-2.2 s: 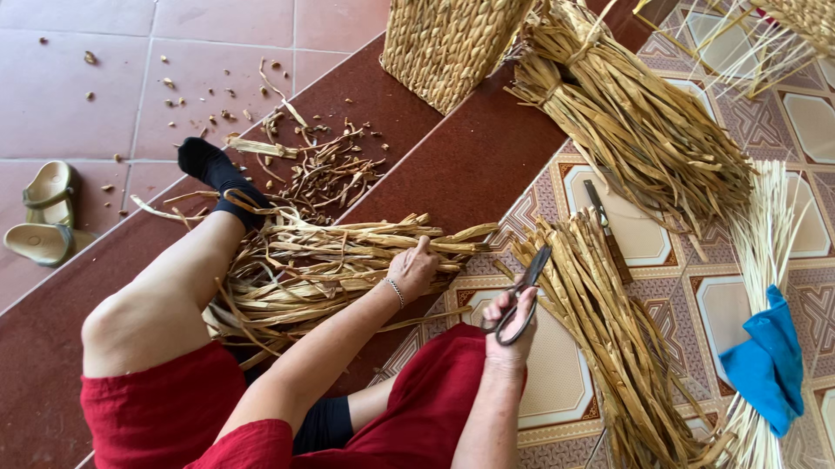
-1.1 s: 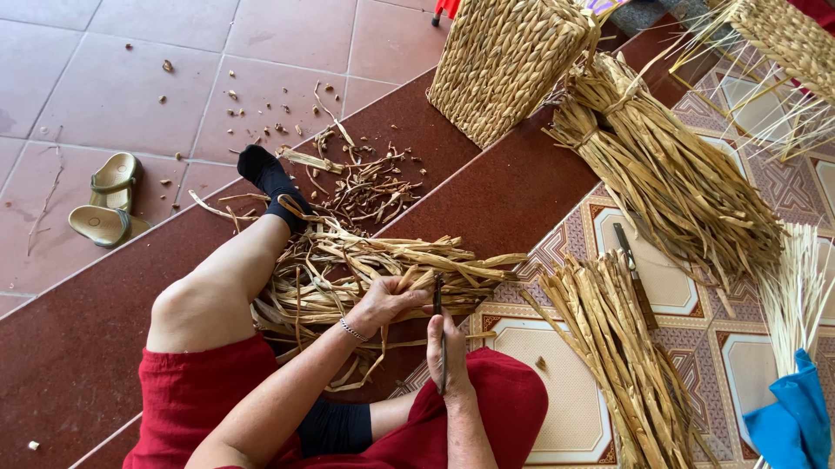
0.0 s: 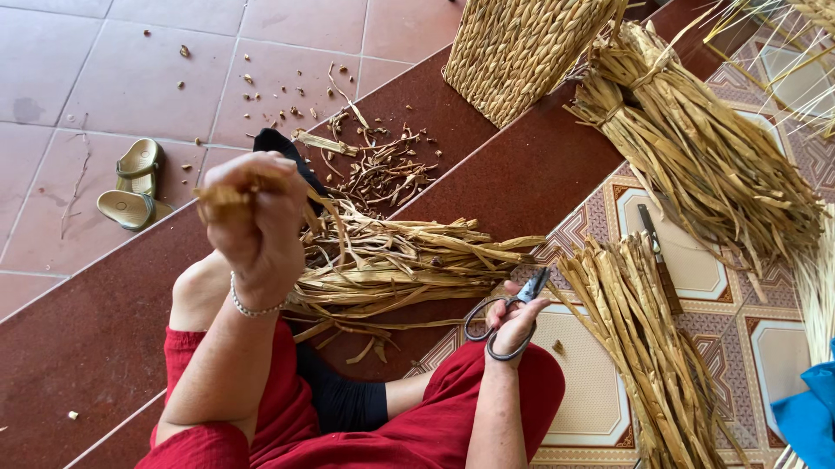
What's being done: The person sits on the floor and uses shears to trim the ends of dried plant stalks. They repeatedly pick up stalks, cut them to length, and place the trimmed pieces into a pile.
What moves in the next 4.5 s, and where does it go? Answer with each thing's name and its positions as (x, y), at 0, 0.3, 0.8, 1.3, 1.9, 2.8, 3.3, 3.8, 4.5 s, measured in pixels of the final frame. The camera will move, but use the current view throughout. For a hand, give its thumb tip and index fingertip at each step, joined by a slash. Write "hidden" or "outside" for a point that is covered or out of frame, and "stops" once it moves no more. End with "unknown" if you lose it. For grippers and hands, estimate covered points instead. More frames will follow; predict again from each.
black metal shears: (514, 307) (529, 319) (498, 299) (463, 299) (478, 296) (492, 297) (472, 294) (446, 290) (440, 284)
bunch of dried tan stalks: (294, 208) (369, 236) (373, 244) (370, 246) (378, 232) (357, 209) (369, 221) (361, 231) (360, 232)
left hand: (275, 187)/(303, 166) (441, 251)/(432, 253) (449, 258)/(446, 257) (451, 272)/(449, 270) (441, 219)/(442, 217) (439, 202)/(431, 192) (447, 223)/(436, 218) (436, 248)/(436, 248) (433, 250)/(433, 252)
right hand: (550, 303)/(507, 287) (571, 318)/(531, 292) (520, 291)/(490, 278) (462, 291)/(452, 282) (474, 282)/(464, 284) (497, 282)/(480, 279) (473, 280)/(462, 274) (446, 274)/(436, 270) (436, 270)/(437, 272)

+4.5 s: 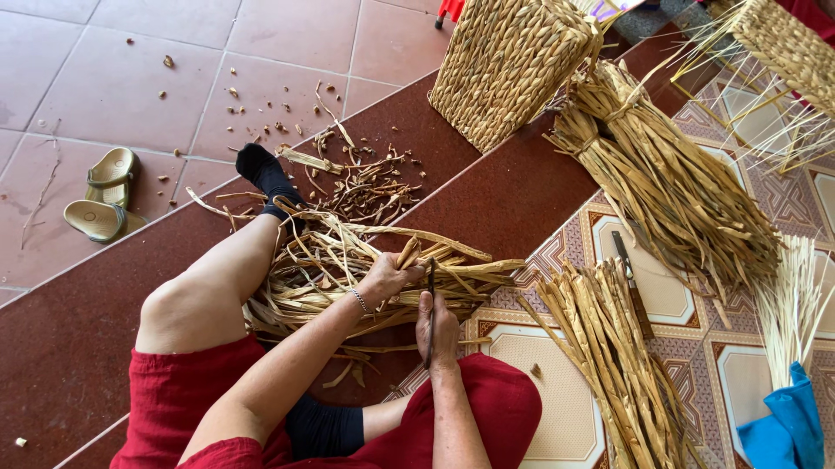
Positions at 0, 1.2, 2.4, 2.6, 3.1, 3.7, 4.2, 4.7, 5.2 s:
black metal shears: (429, 306) (425, 301) (484, 299) (493, 303) (613, 397) outside outside (529, 340) (517, 314)
bunch of dried tan stalks: (350, 254) (233, 191) (364, 252) (368, 262) (330, 234) (367, 260) (357, 261) (401, 276) (392, 260)
single long pale dried stalk: hidden hidden hidden hidden (512, 326) (606, 398) (649, 415) hidden hidden
left hand: (423, 272)/(422, 274) (233, 70)/(188, 39) (443, 273)/(440, 260) (437, 311)/(421, 296) (309, 203)/(306, 209) (419, 294)/(432, 274) (408, 294)/(409, 283) (490, 341)/(505, 325) (451, 257)/(446, 267)
right hand: (426, 293)/(426, 295) (408, 299)/(428, 290) (484, 289)/(486, 278) (477, 293)/(489, 279) (609, 373)/(627, 365) outside outside (501, 329)/(520, 310) (501, 300)/(508, 283)

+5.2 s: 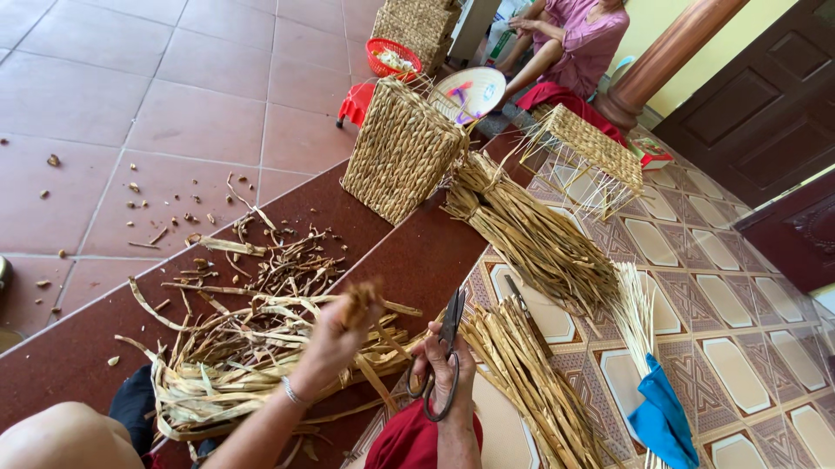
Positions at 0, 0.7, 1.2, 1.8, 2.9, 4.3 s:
black metal shears: (442, 349) (368, 366) (366, 370) (363, 377) (363, 377) (404, 377)
bunch of dried tan stalks: (333, 319) (277, 262) (327, 276) (267, 247) (360, 303) (280, 291)
left hand: (382, 308)/(380, 317) (314, 173)/(302, 158) (361, 218)/(373, 219) (121, 106)/(156, 122) (367, 309)/(374, 297) (312, 264)/(311, 268)
right hand: (428, 341)/(431, 327) (362, 392)/(383, 356) (308, 335)/(343, 256) (383, 322)/(365, 310) (373, 300)/(369, 290) (395, 377)/(409, 364)

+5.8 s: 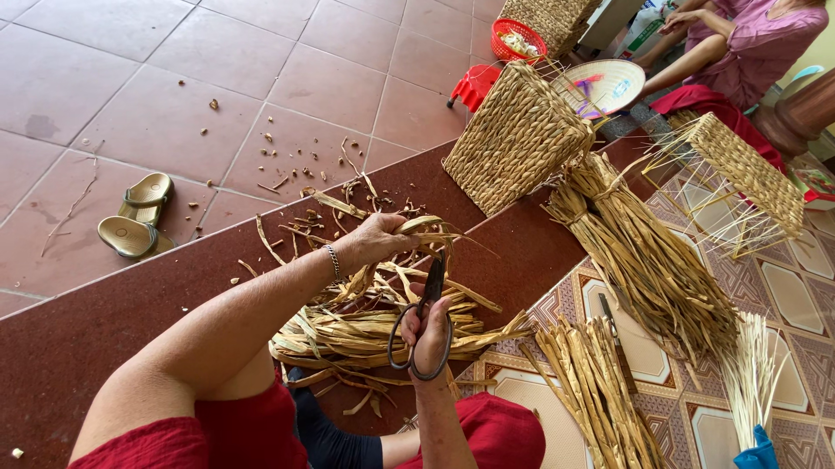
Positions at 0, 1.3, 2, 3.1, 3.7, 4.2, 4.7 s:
black metal shears: (427, 313) (406, 285) (428, 299) (439, 302) (430, 334) (415, 309) (393, 341)
bunch of dried tan stalks: (385, 254) (369, 240) (369, 240) (360, 252) (341, 229) (341, 236) (341, 228)
left hand: (420, 242)/(416, 246) (406, 219)/(406, 229) (402, 222)/(403, 232) (406, 243)/(409, 244) (370, 203)/(372, 212) (380, 223)/(376, 233) (374, 206)/(373, 219)
right hand: (450, 300)/(412, 289) (433, 269)/(388, 268) (435, 292)/(423, 269) (443, 294)/(429, 281) (459, 328)/(420, 303) (439, 301)/(397, 284) (379, 345)/(400, 330)

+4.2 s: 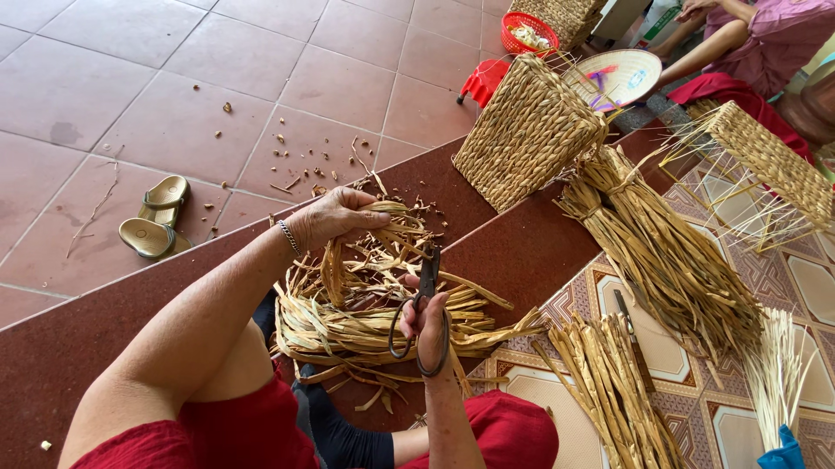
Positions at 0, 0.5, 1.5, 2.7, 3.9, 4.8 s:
black metal shears: (424, 304) (404, 336) (395, 346) (395, 346) (395, 346) (476, 356)
bunch of dried tan stalks: (350, 232) (349, 224) (454, 285) outside (625, 428) (625, 428)
left hand: (389, 218)/(385, 228) (383, 202)/(381, 215) (438, 297)/(453, 242) (396, 295)/(411, 259) (362, 288)/(362, 279) (397, 310)/(406, 292)
right hand: (448, 296)/(407, 279) (389, 340)/(410, 326) (451, 287)/(442, 282) outside (390, 393)/(395, 376) (471, 349)/(458, 343)

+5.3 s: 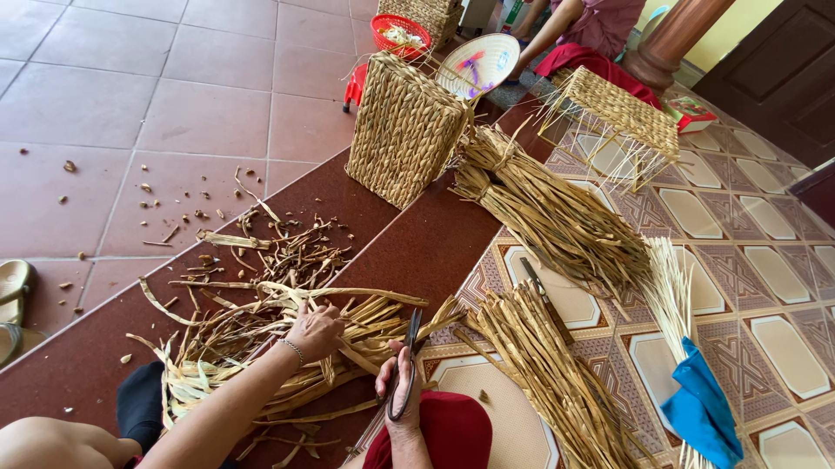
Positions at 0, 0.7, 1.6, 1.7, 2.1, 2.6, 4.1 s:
black metal shears: (406, 358) (394, 369) (381, 384) (380, 384) (379, 391) (375, 395) (421, 379)
small handful of dried tan stalks: (333, 339) (319, 347) (340, 397) (340, 395) (312, 382) (310, 343) (314, 340)
left hand: (345, 349)/(340, 339) (353, 368)/(340, 376) (365, 356)/(367, 351) (365, 350)/(365, 350) (351, 338)/(357, 339) (362, 356)/(359, 358) (357, 351)/(355, 350)
right hand: (409, 350)/(391, 346) (392, 355)/(379, 353) (361, 381)/(371, 369) (364, 379)/(371, 366) (372, 377)/(367, 366) (369, 381)/(365, 365) (433, 355)/(418, 358)

